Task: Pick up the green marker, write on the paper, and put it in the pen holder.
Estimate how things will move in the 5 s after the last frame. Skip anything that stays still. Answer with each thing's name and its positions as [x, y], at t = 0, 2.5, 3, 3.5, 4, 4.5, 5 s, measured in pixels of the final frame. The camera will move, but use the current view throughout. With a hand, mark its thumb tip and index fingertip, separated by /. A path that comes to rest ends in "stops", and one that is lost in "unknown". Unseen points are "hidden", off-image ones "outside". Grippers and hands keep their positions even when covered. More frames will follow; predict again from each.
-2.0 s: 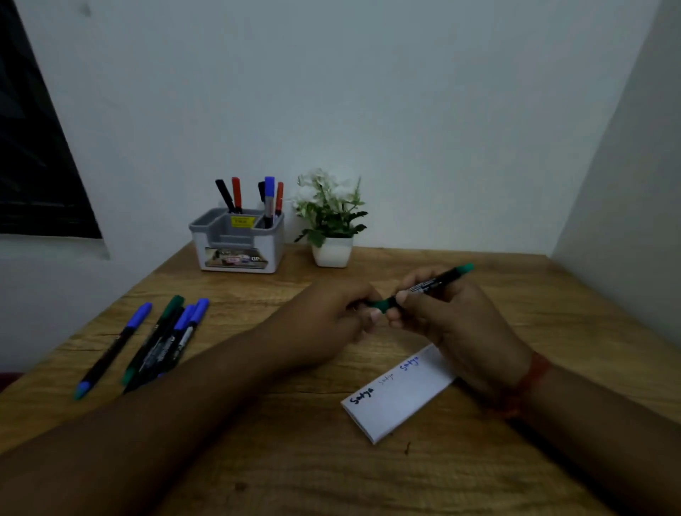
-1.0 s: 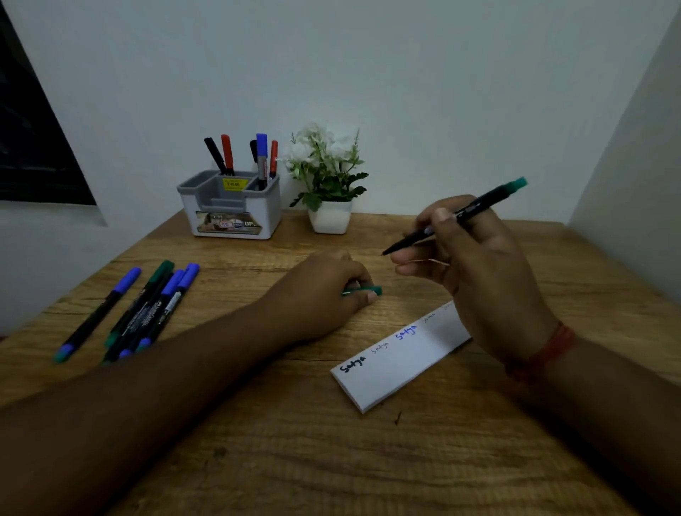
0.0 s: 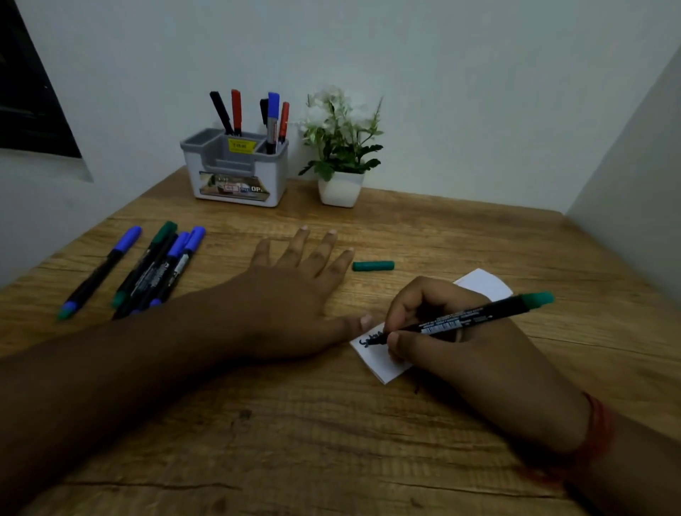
green marker: [460, 320] hidden [480, 324] [494, 298] [514, 267] [500, 227] [502, 221]
green marker cap: [373, 266] [373, 266] [373, 266] [373, 266] [373, 266] [380, 255] [387, 237]

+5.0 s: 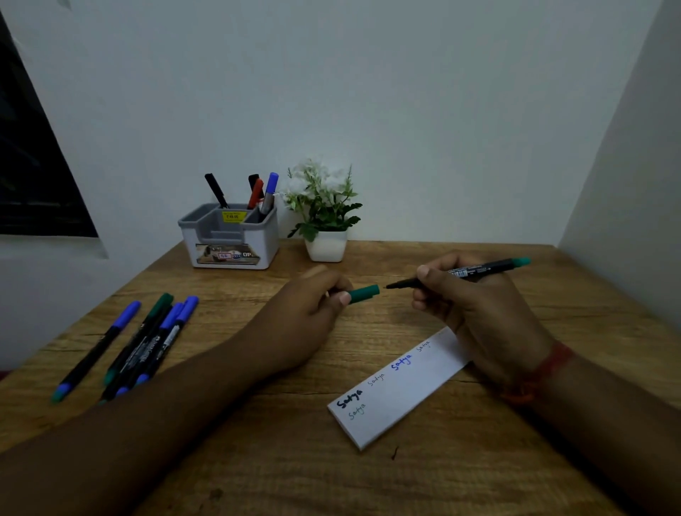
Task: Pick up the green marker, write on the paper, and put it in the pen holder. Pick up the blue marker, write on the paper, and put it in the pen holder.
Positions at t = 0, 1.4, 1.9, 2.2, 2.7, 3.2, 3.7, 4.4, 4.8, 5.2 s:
green marker: [460, 273] [428, 267] [238, 154] [235, 167] [232, 195] [223, 204] stops
green marker cap: [362, 294] [385, 310] hidden hidden hidden [209, 191] stops
blue marker: [168, 339] [168, 339] [168, 339] [168, 339] [168, 339] [168, 339] [181, 355] [405, 284] [428, 287] [427, 286]
blue marker cap: [187, 310] [187, 310] [187, 310] [187, 310] [187, 310] [187, 310] [205, 311] [362, 306] [375, 301] [377, 299]
left hand: [348, 290]/[359, 294] [297, 285]/[280, 229] [205, 237]/[170, 203] [211, 241]/[175, 207] [210, 237]/[173, 201] [206, 234]/[168, 202] [203, 232]/[165, 199] [341, 290]/[349, 264] [373, 301]/[368, 319] [372, 301]/[366, 319]
right hand: [421, 272]/[423, 274] [403, 275]/[396, 282] [240, 154]/[250, 161] [225, 150]/[235, 140] [218, 184]/[218, 145] [175, 336]/[161, 328] [178, 375]/[157, 374] [426, 269]/[422, 264] [395, 295]/[390, 289] [397, 285]/[388, 289]

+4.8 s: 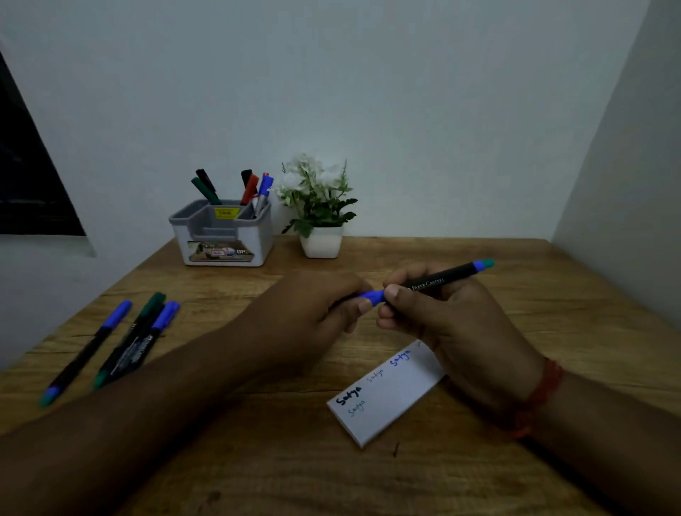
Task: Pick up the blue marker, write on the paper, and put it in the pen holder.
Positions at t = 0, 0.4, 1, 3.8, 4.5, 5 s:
blue marker: [426, 283] [425, 282] [491, 257] [469, 360] [473, 357] [475, 356]
blue marker cap: [371, 298] [374, 296] [343, 282] [352, 315] stops
left hand: [370, 298]/[366, 316] [369, 298]/[364, 316] [337, 282]/[336, 297] [365, 380]/[347, 298] stops
right hand: [393, 291]/[387, 286] [395, 281]/[385, 286] [469, 244]/[453, 256] [389, 388]/[399, 383] [396, 384]/[407, 379] [397, 382]/[409, 378]

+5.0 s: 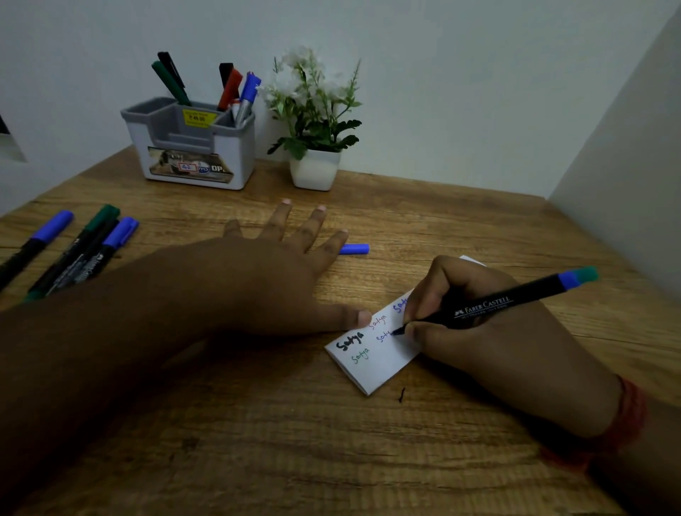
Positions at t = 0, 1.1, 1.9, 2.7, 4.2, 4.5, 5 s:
blue marker: [494, 302] [534, 255] [486, 215] [455, 232] [422, 196] [270, 72] [186, 35]
blue marker cap: [353, 249] [353, 249] [354, 224] [380, 233] [372, 240] [298, 127] [232, 110]
left hand: [367, 318]/[347, 232] [367, 307]/[358, 224] [351, 224]/[356, 223] [380, 235]/[386, 236] [294, 213]/[280, 150] [221, 148]/[189, 89] [189, 140]/[148, 89]
right hand: [405, 324]/[423, 321] [438, 257]/[454, 254] [433, 217]/[437, 209] [443, 206]/[411, 220] [398, 208]/[385, 208] [262, 70]/[260, 80] outside

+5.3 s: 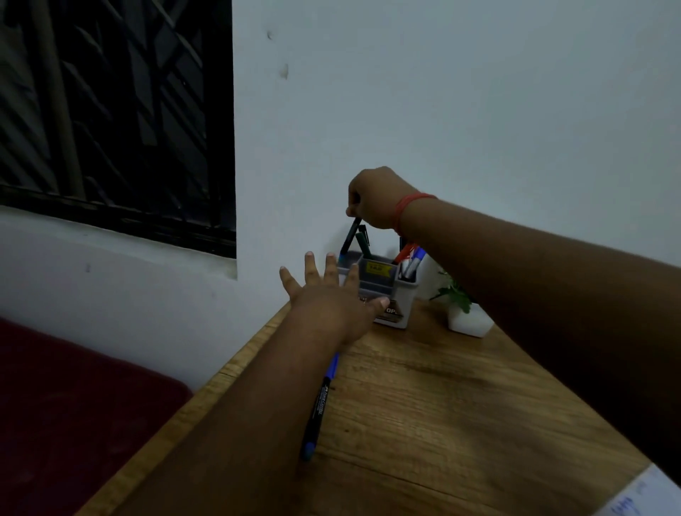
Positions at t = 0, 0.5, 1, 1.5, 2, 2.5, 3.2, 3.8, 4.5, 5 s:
blue marker: [354, 227] [346, 260] [353, 259] stops
blue marker cap: [391, 264] [349, 249] [360, 244] stops
blue marker: [320, 404] [320, 404] [320, 404] [329, 427] [522, 392] [646, 406] outside outside outside outside
blue marker cap: [332, 366] [332, 366] [332, 366] [391, 380] [482, 402] [572, 417] [535, 404] [537, 433] stops
left hand: [385, 298]/[354, 260] [384, 301]/[349, 262] [385, 292]/[353, 256] [372, 286]/[340, 254] [392, 291]/[363, 251] [584, 429]/[585, 434] [558, 411]/[543, 409] [579, 472]/[529, 372] outside/[509, 377] outside/[521, 380]
right hand: [348, 207]/[356, 207] [340, 233]/[343, 218] [361, 410]/[352, 393] [343, 423]/[313, 415] [517, 399]/[500, 380] [639, 399]/[631, 396] outside outside [652, 509]/[672, 507] outside

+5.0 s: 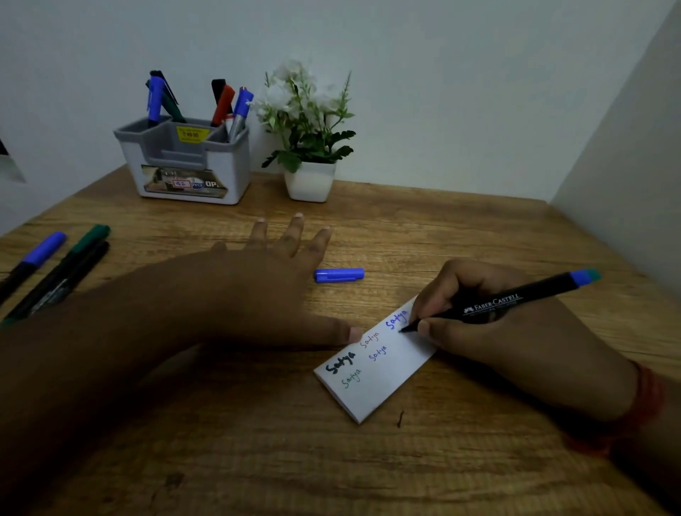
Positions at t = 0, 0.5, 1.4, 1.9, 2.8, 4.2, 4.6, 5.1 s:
blue marker: [500, 301] [498, 305] [501, 299] [500, 294] [518, 278] [517, 239] [487, 256] [478, 259]
blue marker cap: [339, 276] [339, 276] [339, 276] [339, 276] [339, 276] [381, 256] [392, 258] [391, 262]
left hand: [364, 338]/[334, 229] [362, 338]/[338, 233] [358, 336]/[340, 237] [356, 337]/[341, 239] [357, 338]/[341, 241] [383, 265]/[387, 254] [396, 263]/[395, 256] [392, 270]/[395, 261]
right hand: [419, 325]/[424, 326] [422, 332]/[429, 333] [424, 323]/[432, 324] [424, 319]/[434, 323] [436, 297]/[445, 299] [468, 243]/[456, 244] [449, 263]/[439, 249] [462, 269]/[453, 259]

